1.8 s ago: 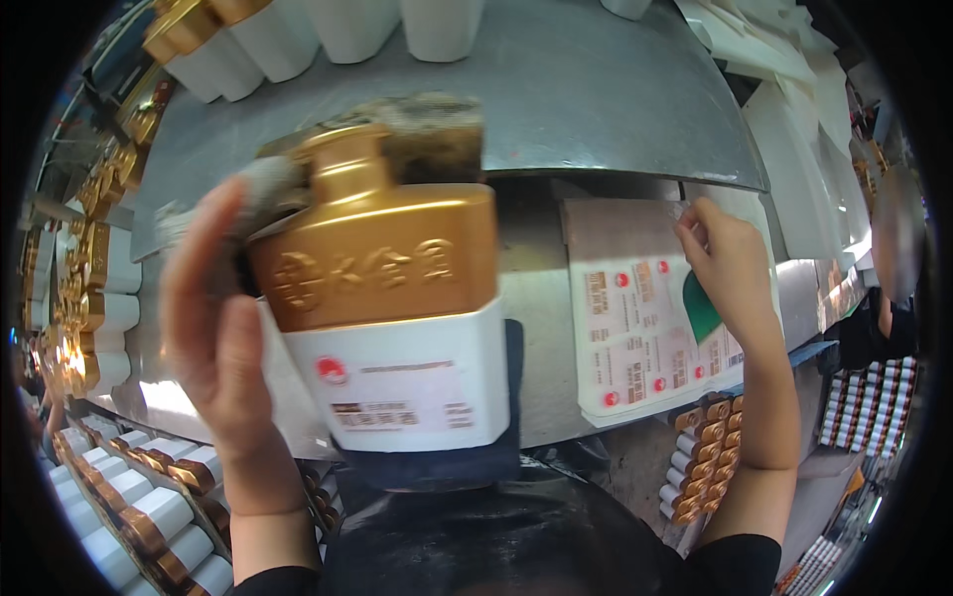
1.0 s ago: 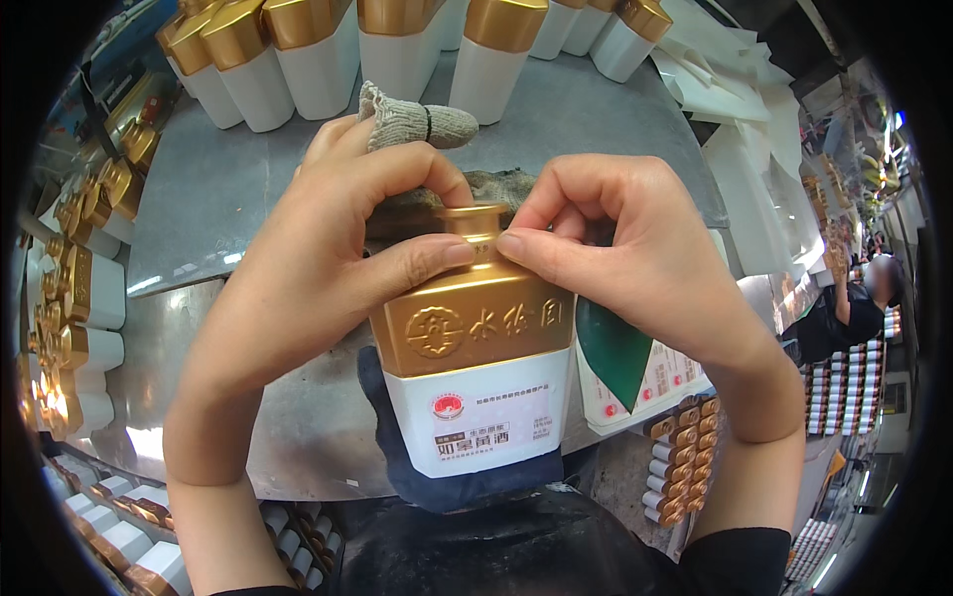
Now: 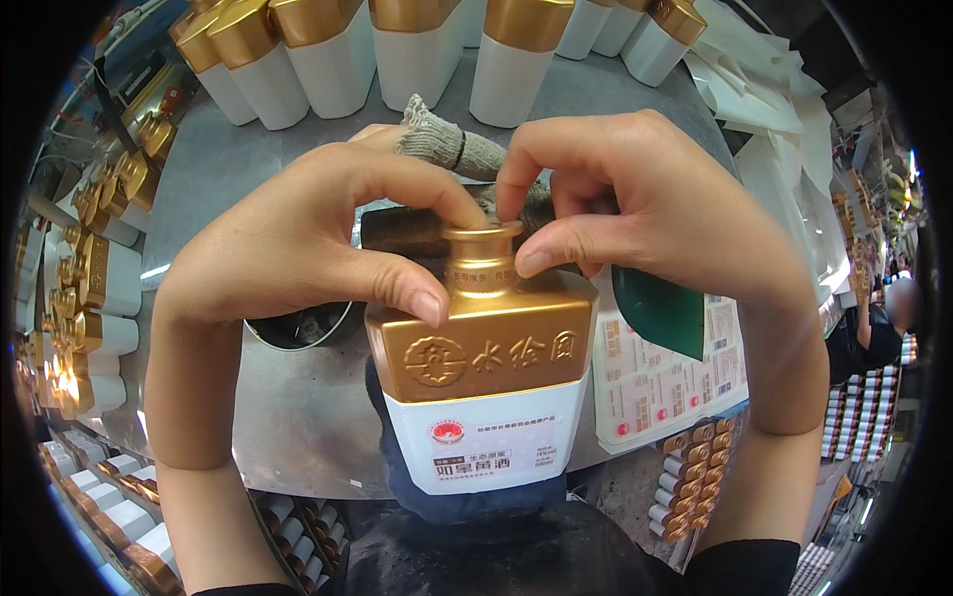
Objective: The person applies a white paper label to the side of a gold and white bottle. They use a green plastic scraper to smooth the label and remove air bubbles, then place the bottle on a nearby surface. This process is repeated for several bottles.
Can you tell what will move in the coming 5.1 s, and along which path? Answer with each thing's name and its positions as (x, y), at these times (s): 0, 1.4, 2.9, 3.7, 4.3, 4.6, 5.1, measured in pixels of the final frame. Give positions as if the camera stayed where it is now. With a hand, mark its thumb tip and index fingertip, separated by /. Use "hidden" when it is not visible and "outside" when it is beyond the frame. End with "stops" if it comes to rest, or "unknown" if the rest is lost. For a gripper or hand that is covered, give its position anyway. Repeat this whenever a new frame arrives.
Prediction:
gold and white bottle: (482, 384) (482, 384) (485, 382) (466, 362) (506, 377) (468, 375) (441, 487)
green plastic scraper: (658, 310) (650, 300) (685, 431) (689, 461) (704, 453) (694, 372) (624, 455)
small clear neck label: (482, 277) (480, 275) (446, 253) (446, 253) (446, 253) (446, 253) hidden
left hand: (455, 332)/(452, 247) (457, 293)/(463, 242) (401, 359)/(423, 277) (361, 304)/(391, 252) (571, 385)/(501, 242) (360, 355)/(383, 264) (175, 281)/(158, 212)
right hand: (518, 275)/(533, 214) (522, 269)/(527, 207) (633, 386)/(663, 351) (659, 411)/(675, 388) (686, 389)/(687, 383) (624, 254)/(602, 226) (502, 498)/(524, 372)

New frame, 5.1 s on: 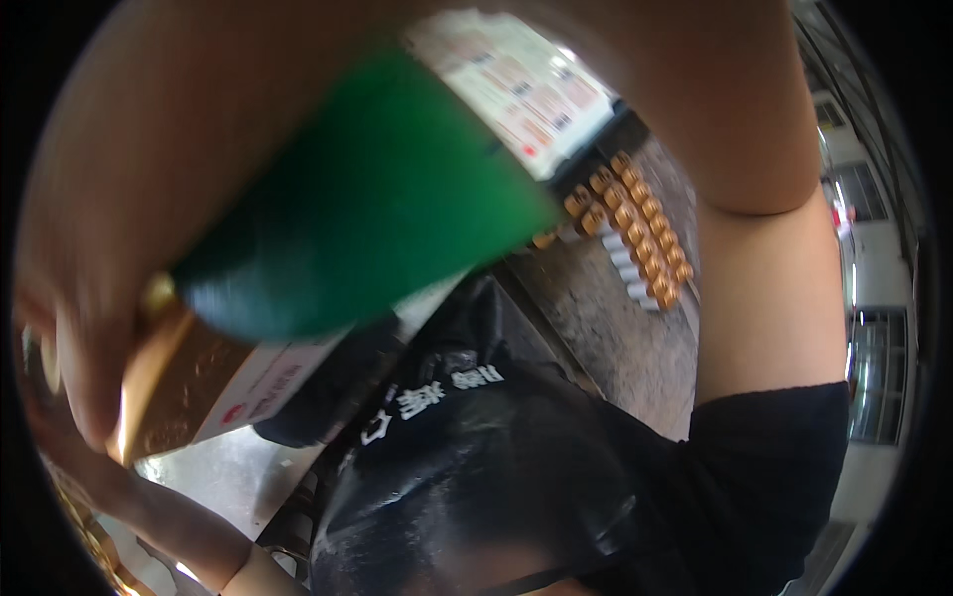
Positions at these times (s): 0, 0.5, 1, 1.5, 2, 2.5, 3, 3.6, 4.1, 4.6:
gold and white bottle: (223, 380) (621, 277) (571, 270) (574, 258) hidden hidden hidden hidden hidden hidden
gold and white bottle: hidden hidden hidden hidden hidden (45, 363) (124, 502) (187, 427) (197, 238) (196, 291)
green plastic scraper: (365, 209) (666, 327) (558, 297) (582, 283) (653, 164) hidden hidden (480, 396) (542, 291) (600, 135)
left hand: (53, 375)/(27, 342) (26, 219)/(83, 108) (32, 254)/(57, 226) (81, 303)/(81, 252) (96, 415)/(75, 395) (40, 322)/(27, 360) (135, 485)/(105, 480) (142, 451)/(114, 358) (173, 304)/(137, 267) (146, 376)/(143, 352)
right hand: (112, 307)/(156, 200) (640, 268)/(650, 296) (571, 266)/(569, 277) (594, 245)/(587, 245) (659, 95)/(628, 100) (656, 81)/(626, 82) outside/(470, 3) (377, 385)/(284, 267) (468, 237)/(445, 217) (565, 87)/(550, 68)

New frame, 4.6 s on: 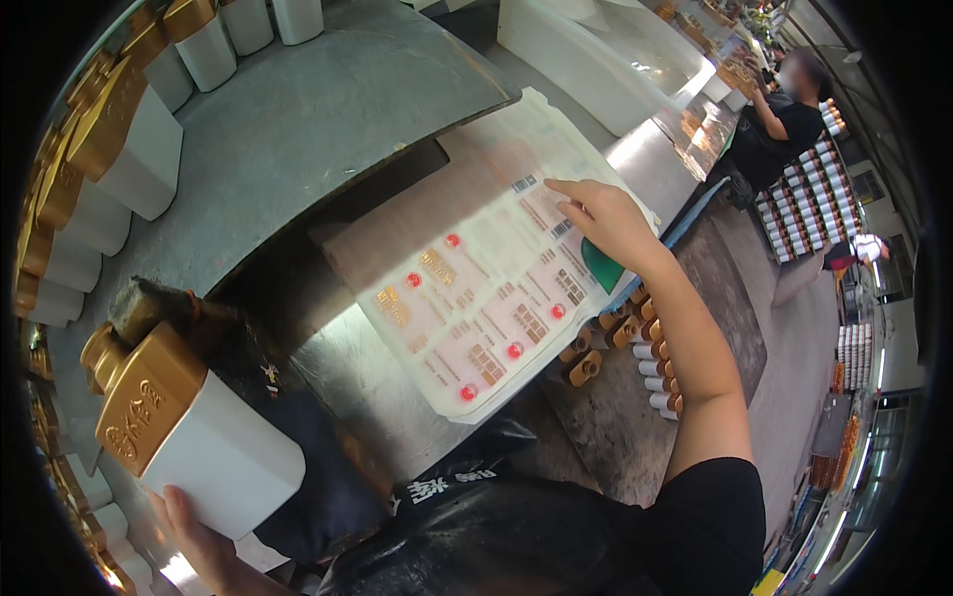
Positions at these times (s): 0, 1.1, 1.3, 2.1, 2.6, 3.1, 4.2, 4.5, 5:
gold and white bottle: (194, 425) (179, 464) (179, 464) (192, 450) (204, 426) (212, 414) (226, 401) (222, 399) (226, 392)
green plastic scraper: (602, 264) (605, 140) (607, 208) (364, 504) (358, 497) (361, 488) (365, 483) (368, 495) (368, 496)
white label with barcode: hidden hidden hidden (251, 475) (252, 459) (255, 453) stops
left hand: (156, 479)/(153, 445) (159, 524)/(94, 472) (286, 525)/(297, 513) (211, 489)/(119, 428) (186, 495)/(117, 430) (179, 483)/(118, 426) (182, 481)/(121, 417) (176, 495)/(123, 423) (209, 507)/(128, 427)
right hand: (567, 207)/(552, 182) (585, 96)/(596, 97) (578, 134)/(595, 136) (257, 422)/(258, 349) (248, 439)/(235, 332) (246, 439)/(235, 327) (255, 438)/(240, 331) (255, 460)/(237, 336) (259, 461)/(236, 336)

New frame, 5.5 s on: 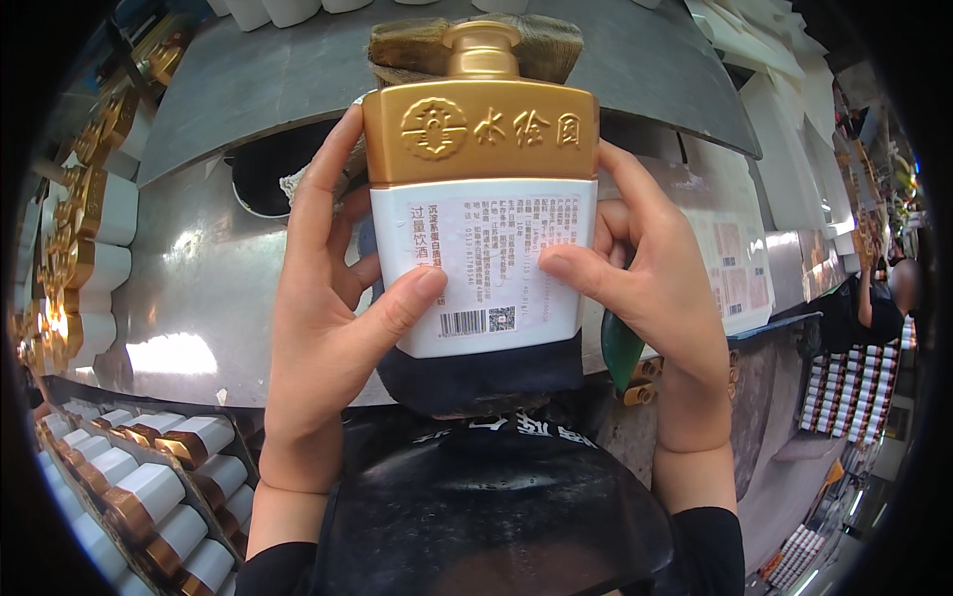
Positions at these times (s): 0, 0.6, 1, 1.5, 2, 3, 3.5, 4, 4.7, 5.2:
gold and white bottle: (481, 194) (479, 191) (485, 188) (486, 191) (477, 197) (477, 197) (477, 197) (482, 184) (389, 225) (474, 195)
green plastic scraper: (621, 347) (665, 276) (711, 207) (575, 214) (458, 164) (365, 430) (595, 363) (698, 315) (702, 237) (693, 214)
white label with red logo: hidden hidden hidden hidden hidden hidden hidden (691, 237) (659, 183) (668, 160)
left hand: (448, 267)/(362, 122) (431, 278)/(359, 130) (457, 316)/(367, 160) (441, 311)/(362, 164) (312, 277)/(338, 187) (274, 245)/(304, 179) (383, 389)/(295, 188) (450, 315)/(495, 228) (228, 253)/(216, 186) (494, 383)/(316, 180)
right hand: (546, 260)/(574, 152) (650, 146)/(597, 135) (701, 223)/(737, 136) (601, 276)/(596, 253) (497, 291)/(448, 258) (419, 456)/(425, 429) (496, 451)/(486, 426) (695, 248)/(668, 272) (688, 197)/(673, 168) (688, 167)/(691, 158)

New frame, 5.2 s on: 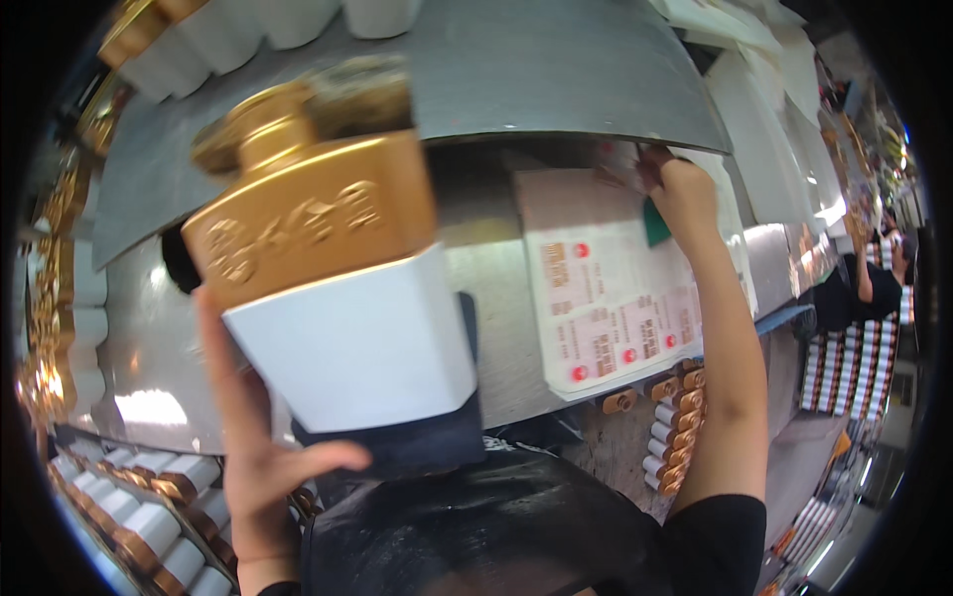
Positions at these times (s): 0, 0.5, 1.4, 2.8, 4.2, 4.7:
gold and white bottle: (340, 283) (322, 282) (352, 260) (355, 248) stops
green plastic scraper: (655, 222) (532, 569) (497, 412) (480, 441) (481, 424) (511, 479)
white label with red logo: (622, 164) (303, 466) (351, 361) (356, 341) stops
left hand: (384, 467)/(202, 287) (353, 493)/(219, 271) (297, 324)/(202, 210) (294, 344)/(335, 290) (319, 339)/(365, 298) (311, 341)/(362, 291)
right hand: (647, 169)/(650, 157) (402, 418)/(434, 393) (423, 327)/(464, 194) (494, 434)/(512, 418) (490, 418)/(510, 403) (511, 514)/(508, 533)

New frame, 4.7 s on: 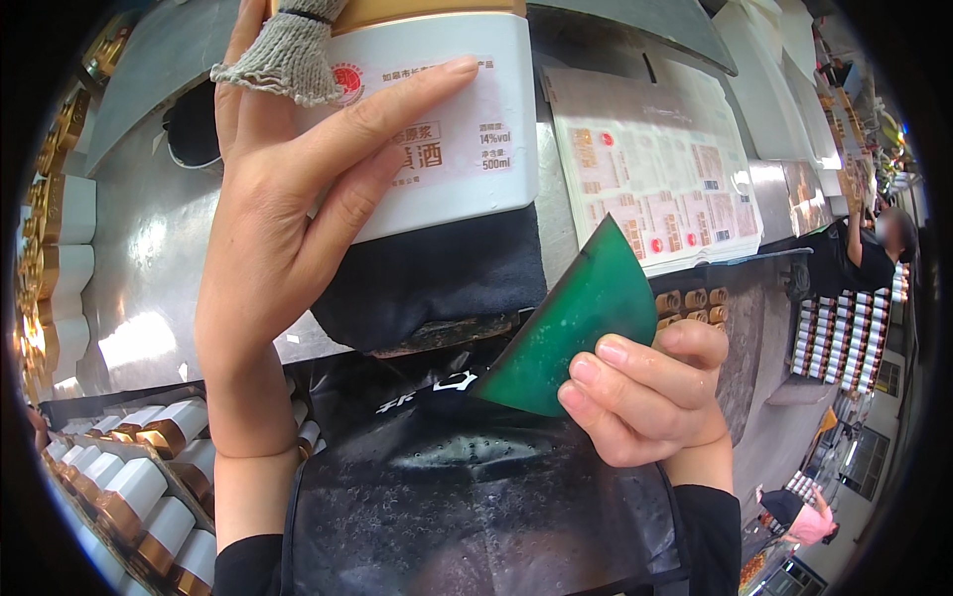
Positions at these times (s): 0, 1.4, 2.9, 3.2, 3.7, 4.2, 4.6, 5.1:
gold and white bottle: (417, 67) (407, 58) (407, 55) (410, 56) (409, 57) (378, 61) (376, 57) (388, 59)
green plastic scraper: (578, 331) (573, 377) (542, 256) (548, 258) (547, 253) (682, 112) (628, 94) (665, 81)
white label with red logo: (424, 127) (421, 125) (425, 132) (426, 133) (425, 133) (406, 130) (401, 126) (415, 134)
left hand: (358, 145)/(431, 84) (355, 153)/(425, 84) (391, 156)/(477, 97) (363, 154)/(446, 107) (389, 157)/(477, 100) (337, 192)/(261, 42) (372, 139)/(271, 11) (340, 95)/(269, 5)
right hand: (579, 381)/(580, 403) (572, 422)/(564, 449) (554, 241)/(575, 234) (557, 236)/(575, 231) (553, 234)/(577, 229) (718, 77)/(673, 31) (643, 82)/(665, 8) (690, 65)/(702, 11)

